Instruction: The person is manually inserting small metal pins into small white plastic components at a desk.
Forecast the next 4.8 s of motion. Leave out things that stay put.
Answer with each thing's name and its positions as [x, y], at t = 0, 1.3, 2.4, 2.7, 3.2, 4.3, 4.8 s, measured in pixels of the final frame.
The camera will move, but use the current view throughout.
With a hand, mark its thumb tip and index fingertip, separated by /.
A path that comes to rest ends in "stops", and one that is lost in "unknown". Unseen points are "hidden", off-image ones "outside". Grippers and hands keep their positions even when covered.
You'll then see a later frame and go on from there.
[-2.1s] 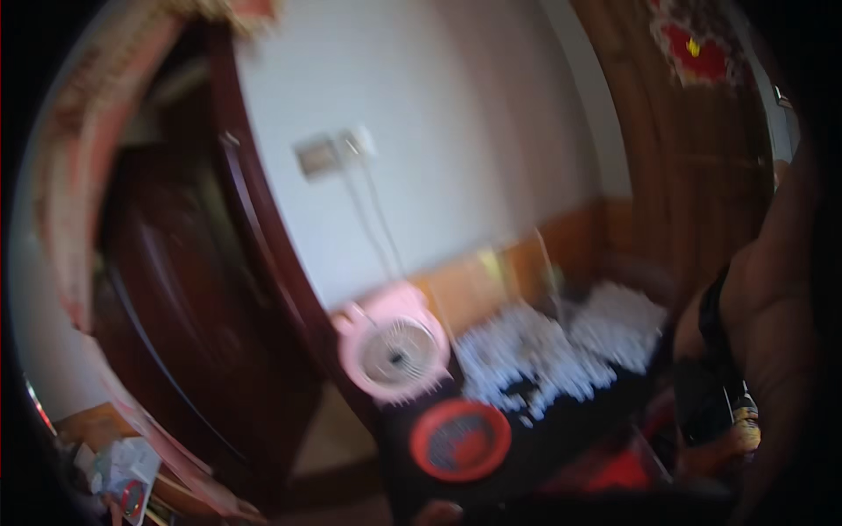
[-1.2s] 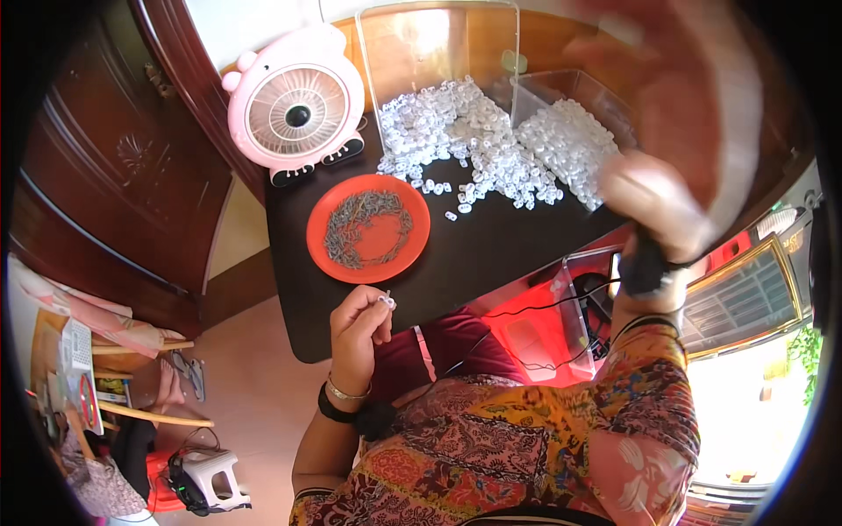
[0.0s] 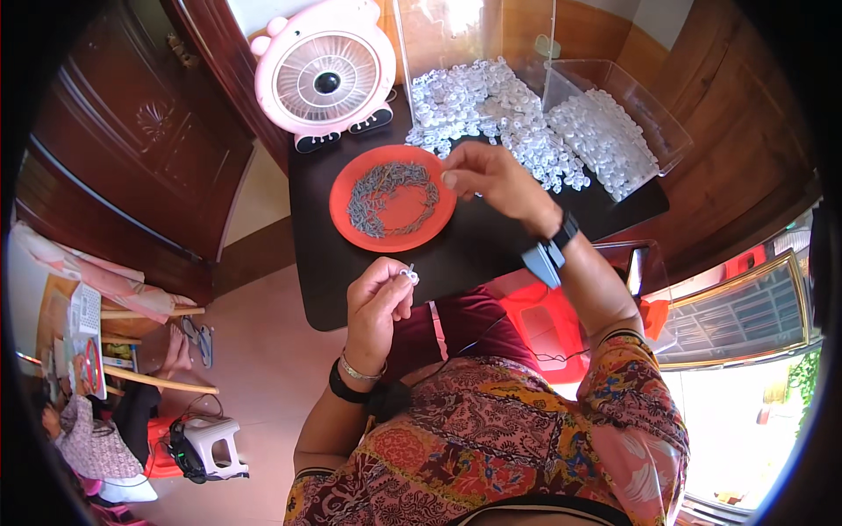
white oval plastic cap: [447, 178] [412, 258] [407, 253] stops
left hand: [403, 275]/[412, 283] [393, 269]/[400, 282] [401, 268]/[401, 281] [400, 265]/[402, 278] [399, 256]/[411, 269] [394, 262]/[401, 270] [397, 269]/[399, 279]
right hand: [449, 179]/[445, 175] [418, 257]/[411, 255] [418, 254]/[409, 248] [414, 260]/[405, 250] [414, 277]/[404, 253] [410, 266]/[401, 245] [415, 259]/[405, 248]

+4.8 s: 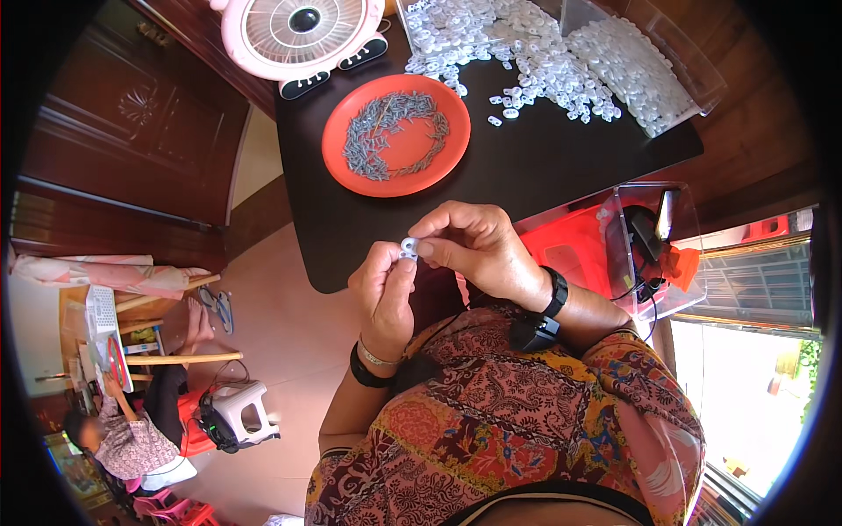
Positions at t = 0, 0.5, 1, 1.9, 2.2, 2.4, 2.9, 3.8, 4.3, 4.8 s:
left hand: [404, 259]/[408, 270] [410, 261]/[415, 268] [413, 259]/[417, 267] [404, 246]/[423, 262] [405, 249]/[427, 262] [400, 253]/[422, 266] [394, 239]/[418, 246] [404, 243]/[425, 251] [414, 242]/[436, 252] [422, 222]/[441, 234]
right hand: [424, 248]/[411, 237] [430, 242]/[419, 233] [429, 256]/[418, 243] [426, 262]/[419, 235] [425, 265]/[419, 243] [424, 271]/[416, 253] [547, 98]/[549, 82] [500, 91]/[502, 90] [498, 89]/[494, 86] [437, 223]/[434, 217]

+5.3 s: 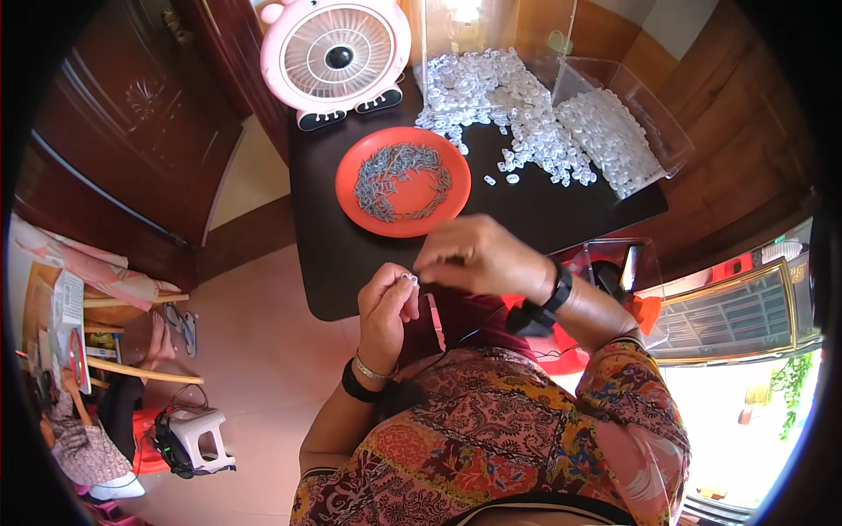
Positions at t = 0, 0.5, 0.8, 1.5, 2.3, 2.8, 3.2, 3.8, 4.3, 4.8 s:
small white plastic base piece: [412, 279] [397, 280] [397, 281] [406, 278] [417, 274] [444, 268] [447, 276] [440, 281] [435, 286] [435, 286]
small metal pin: hidden hidden hidden hidden hidden [451, 261] [451, 271] [443, 275] [438, 278] [438, 279]
right hand: [432, 262]/[428, 253] [439, 167]/[444, 167] [441, 170]/[441, 168] [422, 167]/[423, 168] [440, 196]/[429, 187] [459, 251]/[453, 258] [456, 266]/[458, 270] [459, 284]/[464, 282] [518, 143]/[512, 141] [508, 137]/[508, 139]

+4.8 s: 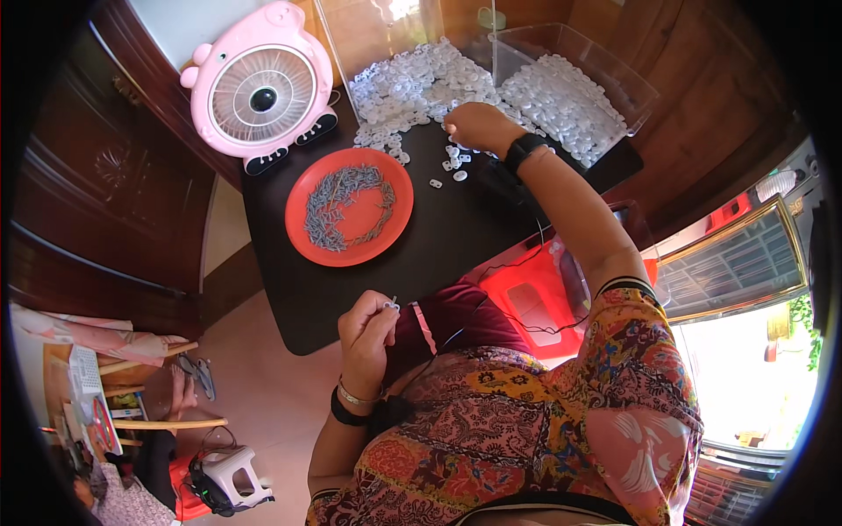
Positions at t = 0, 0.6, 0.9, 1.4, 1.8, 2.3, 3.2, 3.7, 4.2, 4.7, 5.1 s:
small white plastic base piece: [393, 306] [399, 311] [398, 314] [390, 293] [376, 297] [381, 302] [381, 301] [387, 297] [390, 303] [394, 299] [396, 295]
small metal pin: [395, 299] [401, 303] [400, 306] [389, 286] [377, 292] [381, 295] hidden hidden hidden hidden hidden
white oval plastic cap: hidden hidden hidden [394, 258] [378, 283] [380, 283] [382, 293] [387, 293] [390, 301] [393, 297] [396, 293]
left hand: [390, 308]/[392, 321] [397, 313]/[398, 325] [397, 316]/[399, 328] [387, 295]/[391, 305] [372, 298]/[381, 307] [379, 304]/[382, 315] [379, 303]/[384, 319] [379, 294]/[391, 305] [374, 304]/[394, 316] [376, 305]/[399, 313] [379, 298]/[399, 311]
right hand: [454, 131]/[456, 132] [443, 130]/[441, 127] [444, 132]/[442, 130] [407, 250]/[402, 244] [393, 282]/[386, 277] [393, 280]/[384, 275] [394, 300]/[386, 289] [397, 315]/[388, 292] [393, 319]/[388, 294] [399, 319]/[391, 297] [401, 314]/[395, 286]

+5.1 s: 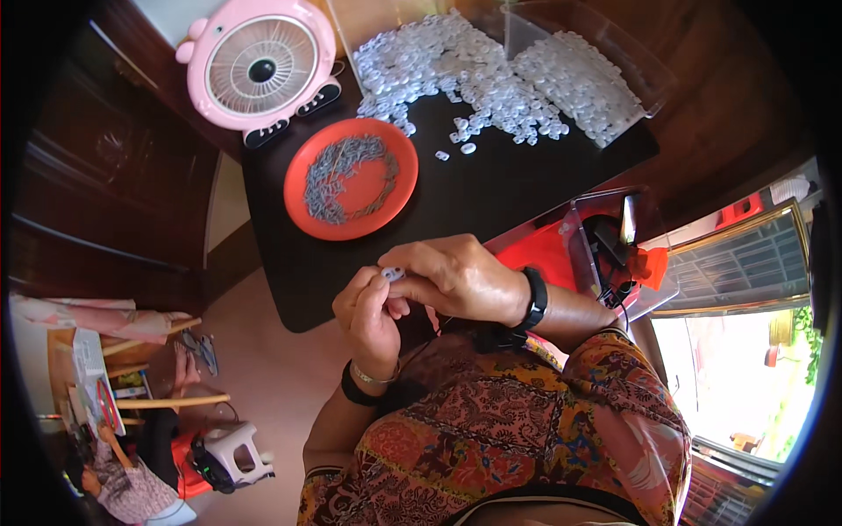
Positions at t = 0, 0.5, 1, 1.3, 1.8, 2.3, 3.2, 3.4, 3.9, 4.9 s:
small white plastic base piece: [392, 275] [393, 277] [395, 279] [390, 281] [381, 285] [382, 290] [422, 229] [575, 19] hidden hidden
white oval plastic cap: [392, 272] [393, 274] [394, 276] [389, 279] [381, 283] [382, 288] [422, 227] [575, 16] hidden hidden
small white plastic base piece: [442, 155] [442, 155] [442, 155] [442, 155] [442, 155] [442, 155] [442, 155] [442, 155] [442, 155] [380, 269]
left hand: [374, 277]/[395, 291] [375, 284]/[397, 298] [379, 280]/[398, 289] [378, 286]/[397, 292] [367, 286]/[384, 292] [367, 290]/[383, 298] outside unknown
right hand: [396, 294]/[390, 265] [395, 296]/[395, 281] [397, 292]/[388, 273] [397, 297]/[385, 280] [391, 299]/[382, 275] [389, 302]/[381, 284] [428, 244]/[428, 221] [576, 34]/[590, 19] [460, 148]/[460, 137] [383, 272]/[392, 263]

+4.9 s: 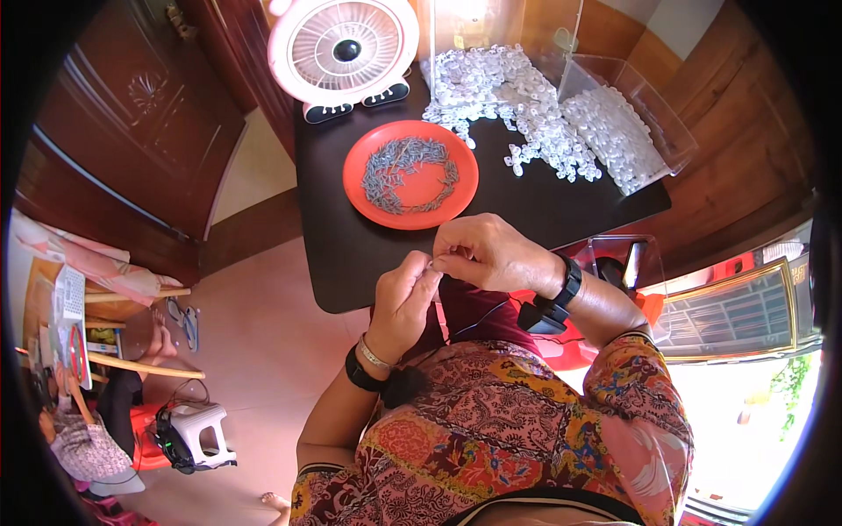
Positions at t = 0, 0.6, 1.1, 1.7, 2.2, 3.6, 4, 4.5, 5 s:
small white plastic base piece: [432, 264] [400, 259] [398, 256] [407, 255] [427, 260] [426, 264] [444, 254] stops
small metal pin: hidden hidden hidden hidden [433, 253] [430, 257] [450, 247] stops
white oval plastic cap: [517, 170] [517, 170] [517, 170] [517, 170] [517, 170] [501, 171] [489, 204] [481, 236] [476, 240]
left hand: [435, 271]/[433, 277] [395, 261]/[405, 270] [395, 259]/[402, 268] [409, 258]/[417, 268] [426, 261]/[433, 274] [423, 263]/[428, 279] [444, 253]/[448, 269] [451, 252]/[454, 267] [449, 258]/[450, 272]
right hand: [441, 266]/[449, 259] [423, 167]/[427, 165] [416, 168]/[418, 161] [427, 218]/[426, 223] [434, 248]/[436, 256] [500, 173]/[506, 168] [492, 202]/[485, 196] [481, 239]/[473, 229] [473, 245]/[469, 237]

